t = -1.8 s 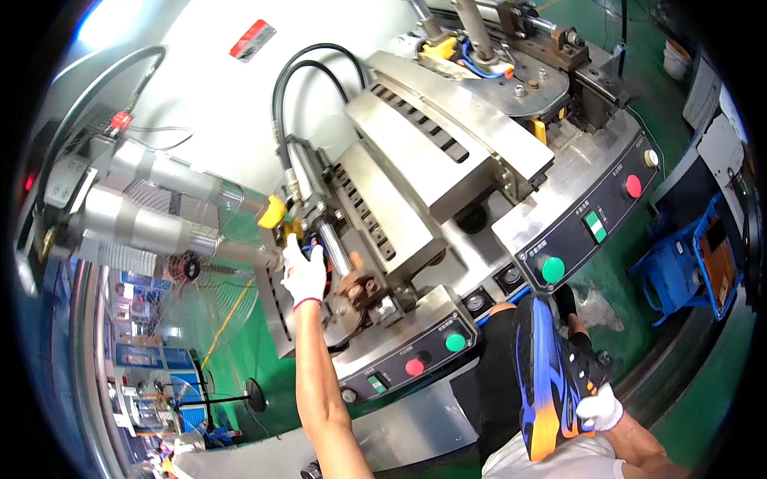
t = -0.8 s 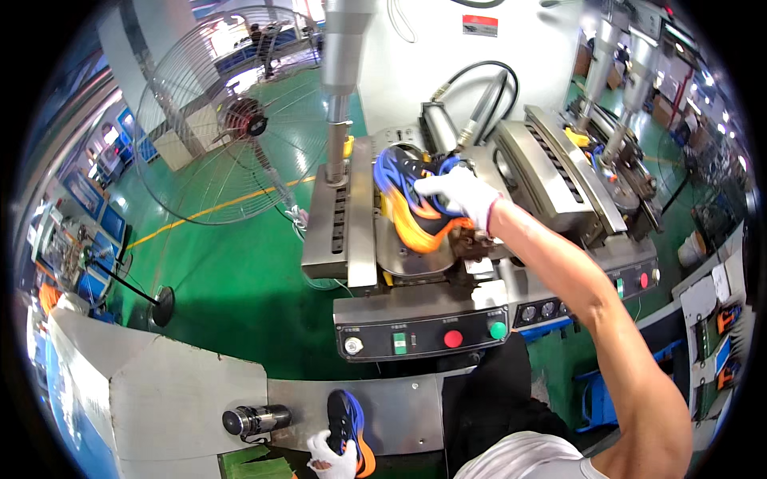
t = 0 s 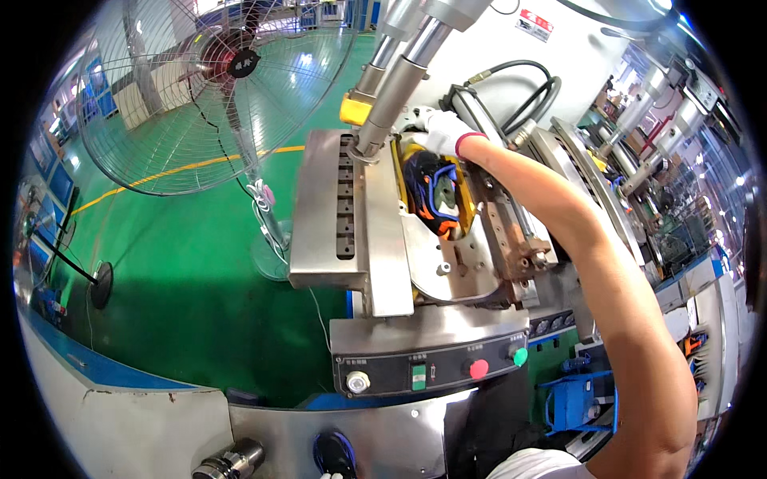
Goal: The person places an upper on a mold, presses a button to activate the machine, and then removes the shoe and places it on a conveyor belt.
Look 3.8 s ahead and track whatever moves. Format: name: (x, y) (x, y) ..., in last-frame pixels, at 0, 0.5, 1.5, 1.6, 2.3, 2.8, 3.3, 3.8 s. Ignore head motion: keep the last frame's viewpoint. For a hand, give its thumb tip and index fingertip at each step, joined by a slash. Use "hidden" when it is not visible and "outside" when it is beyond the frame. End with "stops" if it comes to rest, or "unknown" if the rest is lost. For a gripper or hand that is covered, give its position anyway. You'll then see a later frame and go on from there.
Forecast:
black, blue and orange sneaker: (336, 459) (327, 446) (347, 474) (339, 476) (593, 373) (701, 353) hidden hidden
black, blue and orange sneaker: (433, 192) (434, 202) (428, 192) (437, 174) stops
left hand: outside/(337, 476) outside outside/(333, 475) outside/(327, 475) (600, 394)/(610, 367) (619, 423)/(636, 404) outside outside
right hand: (405, 140)/(412, 131) (411, 143)/(415, 143) (408, 192)/(422, 190) (448, 265)/(451, 215) (570, 439)/(601, 397) (678, 346)/(679, 359) (659, 354)/(665, 349) (554, 353)/(559, 331)

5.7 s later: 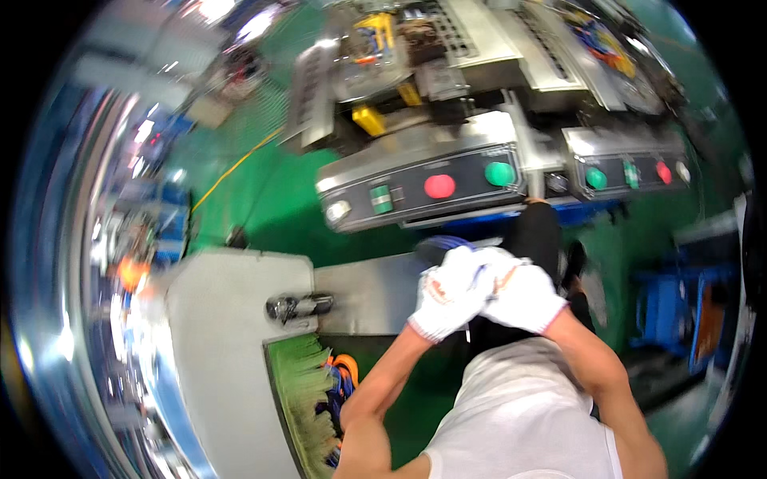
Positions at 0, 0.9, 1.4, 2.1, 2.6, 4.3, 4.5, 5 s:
black, blue and orange sneaker: (596, 36) (567, 37) (608, 26) (535, 236) (526, 252) hidden hidden hidden
black, blue and orange sneaker: (461, 257) (663, 250) (671, 210) (575, 37) (596, 5) stops
black, blue and orange sneaker: (343, 383) (343, 383) (343, 383) (343, 383) (343, 383) (343, 383) (343, 383) (359, 387)
left hand: (488, 278)/(490, 263) (566, 22)/(554, 8) outside (507, 270)/(522, 260) (518, 273)/(537, 256) (406, 326)/(403, 323) (348, 405)/(341, 405) (351, 396)/(346, 399)
right hand: (473, 297)/(473, 270) (637, 302)/(642, 276) (653, 257)/(653, 243) (565, 36)/(575, 34) (560, 135)/(577, 98) (723, 327)/(727, 328) (630, 289)/(640, 277) (518, 285)/(508, 249)

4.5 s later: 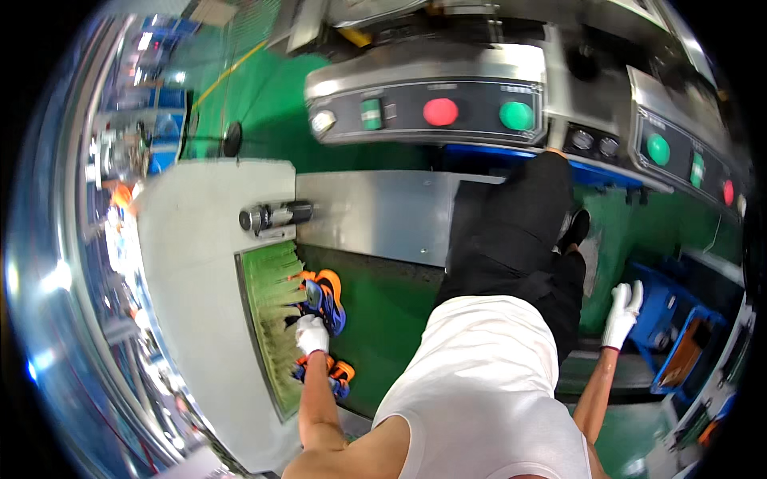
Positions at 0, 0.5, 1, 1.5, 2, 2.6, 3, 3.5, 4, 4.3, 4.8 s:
black, blue and orange sneaker: outside outside outside outside outside (345, 223) (340, 214) (365, 227) (510, 239) (691, 369) hidden
black, blue and orange sneaker: (327, 302) (317, 302) (363, 220) (598, 225) (590, 187) outside outside outside outside hidden hidden
left hand: (315, 318)/(309, 317) (319, 309)/(314, 311) (427, 227)/(424, 204) outside outside (353, 234)/(336, 222) (356, 236)/(339, 223) (368, 233)/(357, 210) (502, 207)/(502, 204) (660, 371)/(703, 346) (582, 300)/(603, 281)
right hand: (623, 288)/(637, 282) (511, 245)/(511, 200) (423, 240)/(426, 207) (583, 289)/(591, 222) (583, 249)/(592, 186) outside outside (438, 144)/(444, 77) (482, 307)/(514, 229) (630, 352)/(669, 342) unknown

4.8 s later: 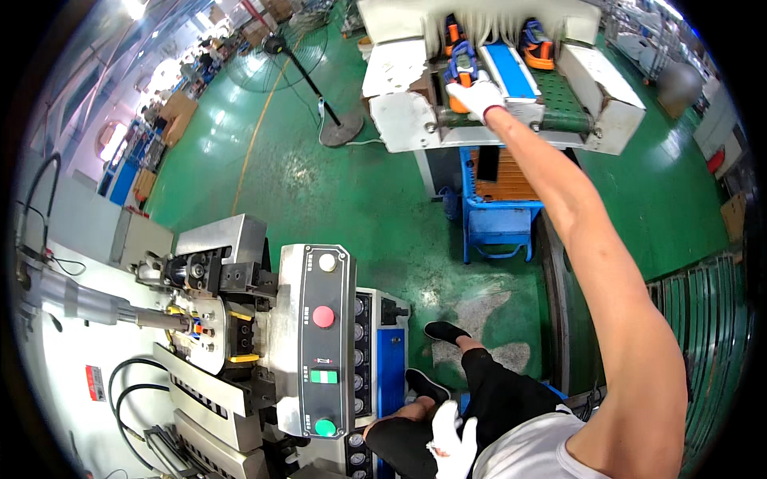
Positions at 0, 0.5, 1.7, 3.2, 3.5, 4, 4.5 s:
black, blue and orange sneaker: (461, 74) (452, 59) stops
black, blue and orange sneaker: (186, 321) (186, 321) hidden (212, 322) (246, 428) (418, 465) (406, 470)
black, blue and orange sneaker: hidden hidden outside (412, 341) (341, 324) (227, 317) (199, 351)
left hand: (473, 419)/(453, 404) (436, 461)/(415, 459) outside (182, 326)/(177, 324) (246, 450)/(239, 440) outside/(419, 471) (416, 476)/(404, 469)
right hand: (446, 84)/(476, 78) (444, 242)/(447, 217) outside (450, 361)/(444, 349) (380, 343)/(380, 325) (224, 325)/(226, 308) (318, 438)/(283, 405)

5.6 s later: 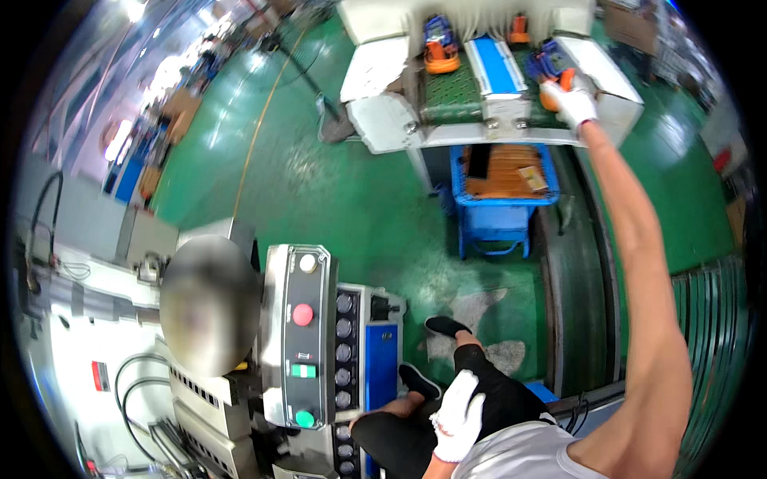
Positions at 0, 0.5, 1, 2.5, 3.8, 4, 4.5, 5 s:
black, blue and orange sneaker: (551, 72) hidden hidden hidden (534, 36) stops
black, blue and orange sneaker: outside outside outside outside (314, 476) outside outside outside
left hand: (482, 397)/(475, 381) outside outside outside outside outside outside outside

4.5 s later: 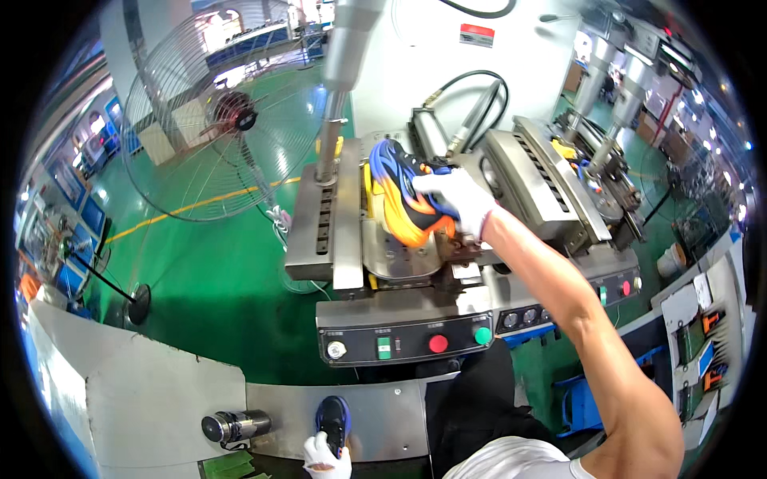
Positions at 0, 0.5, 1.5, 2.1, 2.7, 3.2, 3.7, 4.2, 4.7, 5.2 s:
black, blue and orange sneaker: (332, 429) (334, 421) (672, 365) (711, 333) hidden hidden hidden (713, 317) stops
black, blue and orange sneaker: (590, 174) (590, 174) (590, 174) (590, 174) (590, 174) (590, 174) (590, 174) (590, 174) (556, 194) (594, 201)
black, blue and orange sneaker: (410, 194) (399, 198) hidden hidden hidden hidden hidden (578, 186) hidden hidden
black, blue and orange sneaker: hidden hidden hidden hidden outside outside outside (546, 368) (589, 376) (589, 356)
left hand: (342, 447)/(321, 434) (347, 442)/(328, 429) (636, 380)/(642, 349) (508, 413)/(508, 399) outside outside outside (590, 310)/(612, 275) (562, 182)/(551, 169) (583, 168)/(577, 156)
right hand: (418, 190)/(417, 195) (389, 204)/(401, 199) (617, 391)/(647, 367) (696, 337)/(694, 347) (555, 364)/(562, 347) (518, 360)/(513, 335) (437, 471)/(416, 445) (568, 385)/(560, 373) (588, 396)/(583, 391) (591, 375)/(588, 379)

